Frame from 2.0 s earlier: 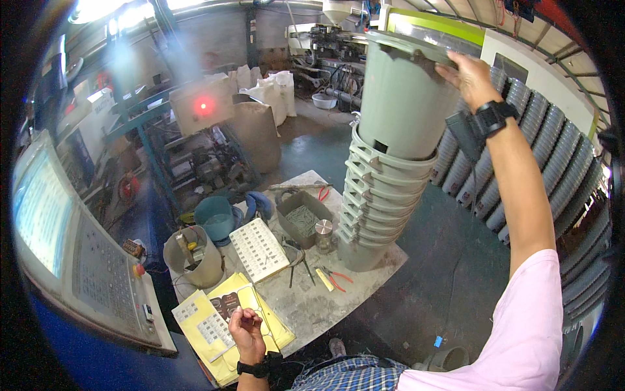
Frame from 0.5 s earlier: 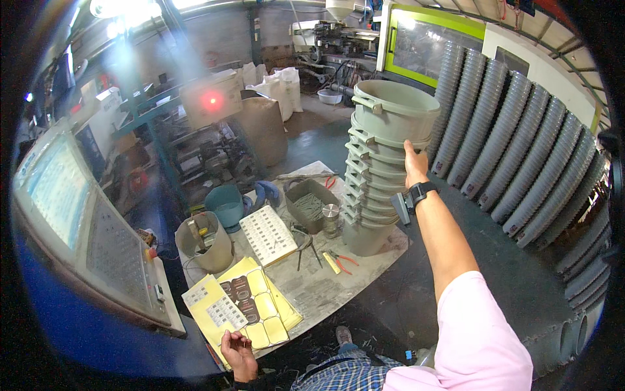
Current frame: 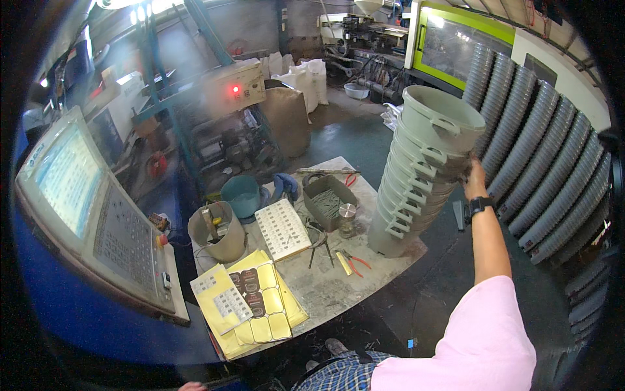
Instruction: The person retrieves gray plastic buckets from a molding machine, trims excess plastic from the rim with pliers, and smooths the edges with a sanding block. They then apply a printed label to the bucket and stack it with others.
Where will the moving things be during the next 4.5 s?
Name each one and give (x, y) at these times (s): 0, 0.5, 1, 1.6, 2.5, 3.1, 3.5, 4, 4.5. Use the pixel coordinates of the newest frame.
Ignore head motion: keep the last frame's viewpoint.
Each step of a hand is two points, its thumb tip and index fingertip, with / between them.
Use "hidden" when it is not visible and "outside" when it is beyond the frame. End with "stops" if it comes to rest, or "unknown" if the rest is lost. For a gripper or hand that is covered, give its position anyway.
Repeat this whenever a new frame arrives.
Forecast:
left hand: (192, 388)/(200, 388) outside outside unknown
right hand: (470, 150)/(470, 153) (438, 220)/(437, 221) (318, 360)/(311, 357) (294, 355)/(290, 355) unknown

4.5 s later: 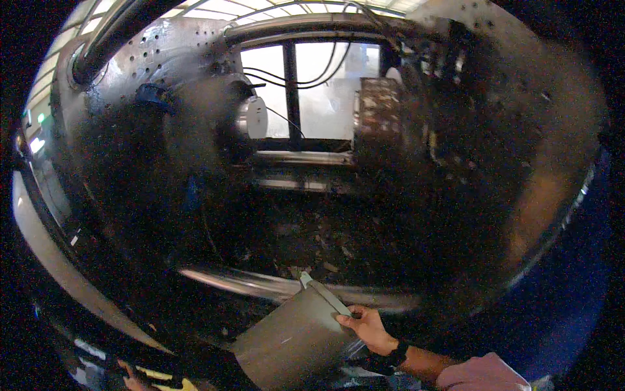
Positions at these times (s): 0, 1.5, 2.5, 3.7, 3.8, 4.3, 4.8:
blue sliding machine door with black handle: (83, 327) outside stops
left hand: (139, 370)/(128, 364) outside outside unknown

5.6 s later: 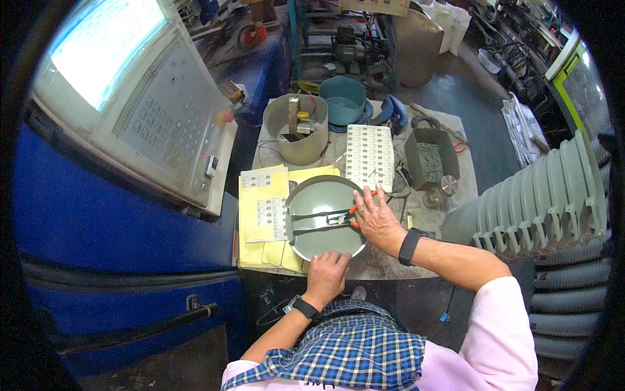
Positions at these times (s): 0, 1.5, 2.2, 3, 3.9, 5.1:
gray plastic bucket: (325, 219) (338, 220) (347, 237) (344, 278) (385, 264) (384, 297)
orange-handled pliers: (353, 212) (404, 281) (426, 246) stops
yellow-handled trimming knife: (410, 222) (410, 222) (410, 222) (408, 224) (403, 296) (401, 296)
left hand: (346, 270)/(351, 257) (353, 195)/(352, 189) (271, 252)/(264, 243) (321, 313)/(315, 303) (372, 314)/(363, 298) (374, 328)/(366, 312)
right hand: (362, 223)/(359, 203) (406, 291)/(407, 287) (375, 249)/(375, 231) (411, 234)/(406, 225) (396, 307)/(395, 286) (398, 306)/(400, 288)

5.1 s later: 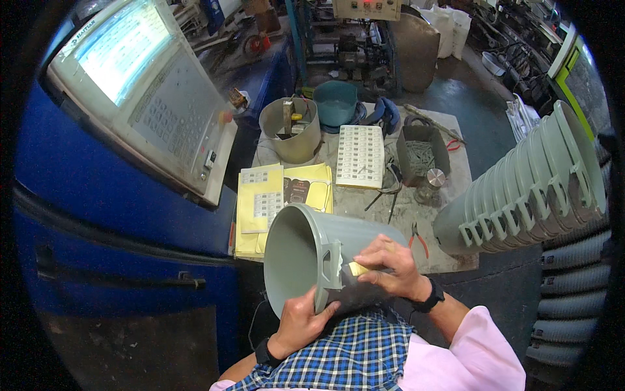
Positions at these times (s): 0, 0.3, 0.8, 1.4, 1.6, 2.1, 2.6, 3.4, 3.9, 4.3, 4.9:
gray plastic bucket: (330, 259) (331, 253) (332, 243) (320, 238) (328, 238) (336, 239) (342, 238) (318, 236) (328, 244) (355, 231) (350, 228)
yellow-handled trimming knife: (358, 269) (366, 265) (391, 198) (383, 272) (383, 273) (388, 270) (388, 273) (400, 220) stops
left hand: (338, 304)/(331, 288) (338, 298)/(332, 282) (341, 295)/(340, 284) (342, 281)/(346, 276) (349, 281)/(352, 275) (356, 283)/(359, 274) (359, 282)/(360, 275) (372, 261)/(359, 228) (285, 244)/(292, 242) (334, 250)/(334, 238) (339, 262)/(340, 247)
right hand: (359, 281)/(359, 261) (364, 278)/(364, 259) (391, 203)/(394, 194) (385, 280)/(391, 273) (386, 279)/(392, 273) (398, 276)/(399, 273) (393, 280)/(396, 273) (376, 253)/(379, 245) (365, 261)/(363, 253) (394, 236)/(388, 238) (390, 230)/(382, 236)

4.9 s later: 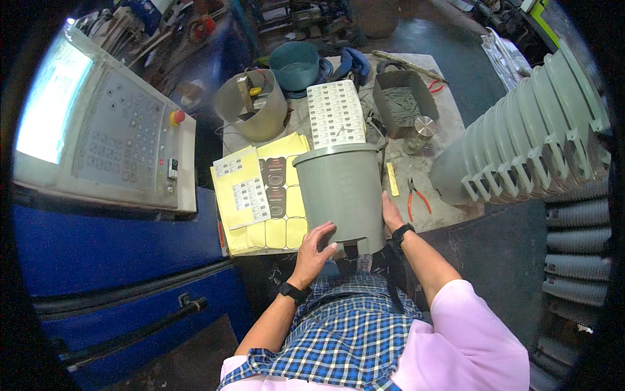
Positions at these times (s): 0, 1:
gray plastic bucket: (341, 198) (364, 211)
left hand: (337, 245)/(333, 227) (245, 221)/(231, 222)
right hand: (384, 191)/(377, 198) (410, 233)/(408, 231)

